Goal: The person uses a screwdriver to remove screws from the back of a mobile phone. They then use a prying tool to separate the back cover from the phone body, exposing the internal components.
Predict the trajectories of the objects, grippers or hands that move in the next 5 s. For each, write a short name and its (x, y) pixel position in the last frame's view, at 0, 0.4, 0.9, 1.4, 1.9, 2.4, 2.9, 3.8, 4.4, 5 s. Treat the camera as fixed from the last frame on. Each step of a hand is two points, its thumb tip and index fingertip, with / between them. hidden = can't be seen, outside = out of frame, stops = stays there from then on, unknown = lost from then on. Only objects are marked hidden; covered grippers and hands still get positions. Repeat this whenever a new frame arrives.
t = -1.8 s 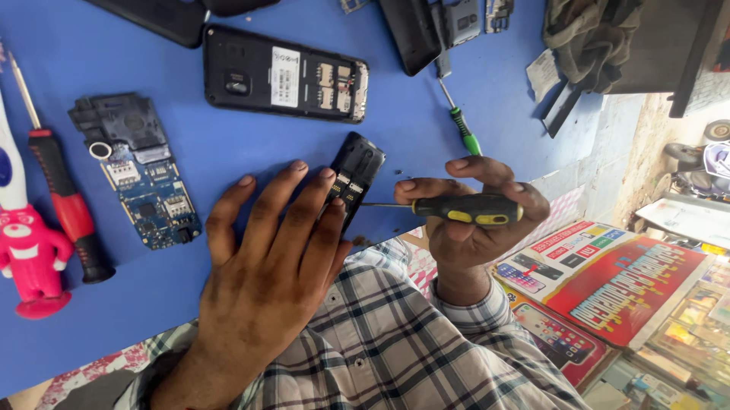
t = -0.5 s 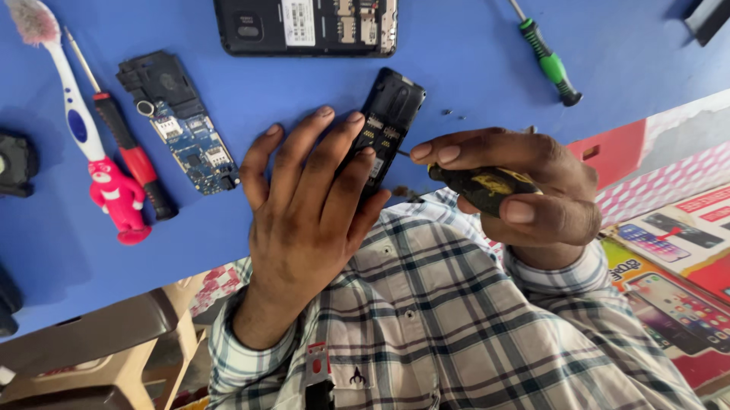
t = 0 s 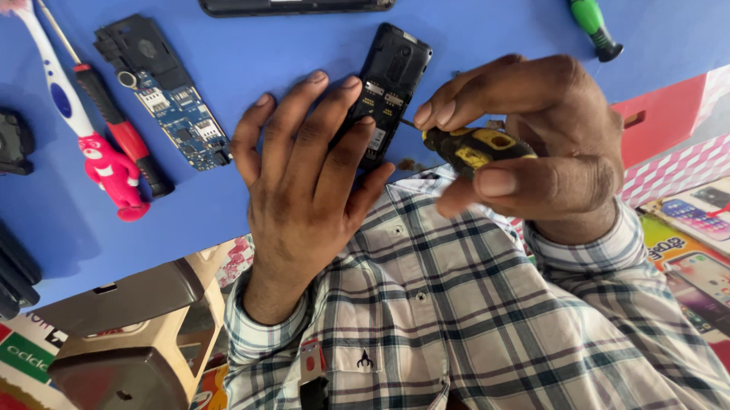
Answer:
black and yellow screwdriver: (473, 148) (479, 179) (467, 141) (443, 171) (488, 128) (451, 173) (470, 142) (636, 71) (613, 63) (619, 41)
left hand: (394, 161)/(361, 127) (403, 148)/(370, 125) (406, 147)/(371, 116) (410, 144)/(377, 116) (409, 146)/(376, 119) (378, 134)/(378, 117) (396, 139)/(372, 114) (406, 161)/(353, 112) (358, 160)/(326, 117) (293, 216)/(301, 221)
right hand: (450, 211)/(488, 185) (441, 231)/(447, 188) (467, 211)/(464, 174) (465, 221)/(456, 203) (474, 212)/(454, 193) (463, 226)/(426, 210) (463, 199)/(448, 183) (685, 110)/(658, 40) (673, 85)/(635, 36) (661, 44)/(620, 9)

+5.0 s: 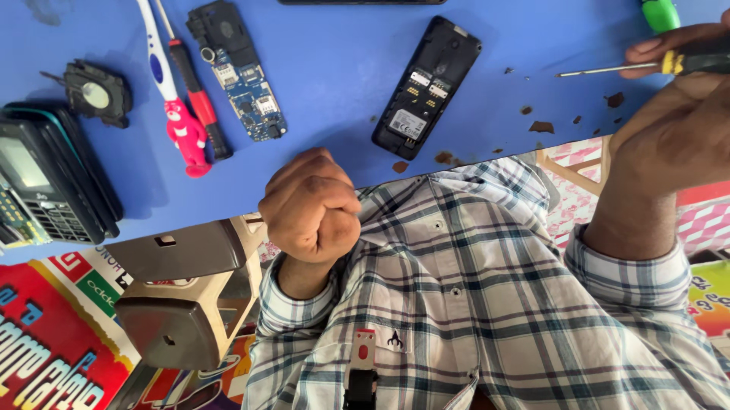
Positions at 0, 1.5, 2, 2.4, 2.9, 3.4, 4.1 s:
black and yellow screwdriver: (696, 60) hidden (630, 67) (629, 72) (686, 75) (685, 81) (620, 55)
left hand: (340, 190)/(347, 196) (308, 181)/(330, 221) (345, 206)/(351, 209) (353, 202)/(362, 199) (369, 177)/(371, 176) (384, 165)/(376, 170) (388, 158)/(379, 167)

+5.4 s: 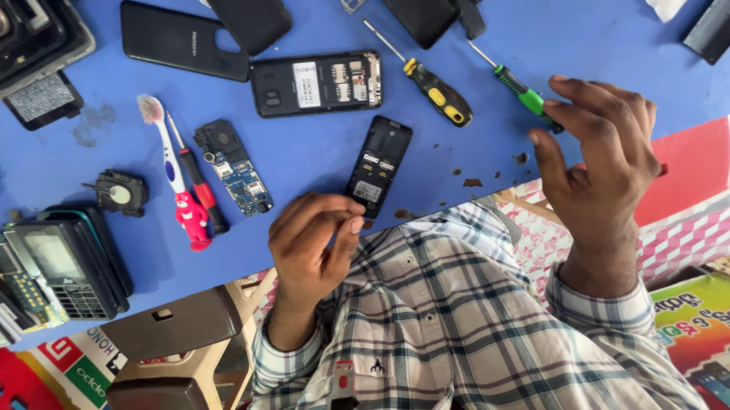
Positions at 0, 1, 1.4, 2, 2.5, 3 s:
green and black precision screwdriver: (522, 93) (637, 141) (555, 167) (525, 139) (524, 130) (541, 139)
left hand: (361, 213)/(351, 221) (345, 200)/(337, 215) (348, 197)/(339, 212) (358, 198)/(346, 213) (365, 199)/(350, 216) (358, 193)/(344, 192)
right hand: (527, 122)/(551, 111) (633, 146)/(638, 120) (565, 192)/(541, 155) (525, 159)/(582, 122) (525, 143)/(586, 116) (543, 149)/(622, 117)

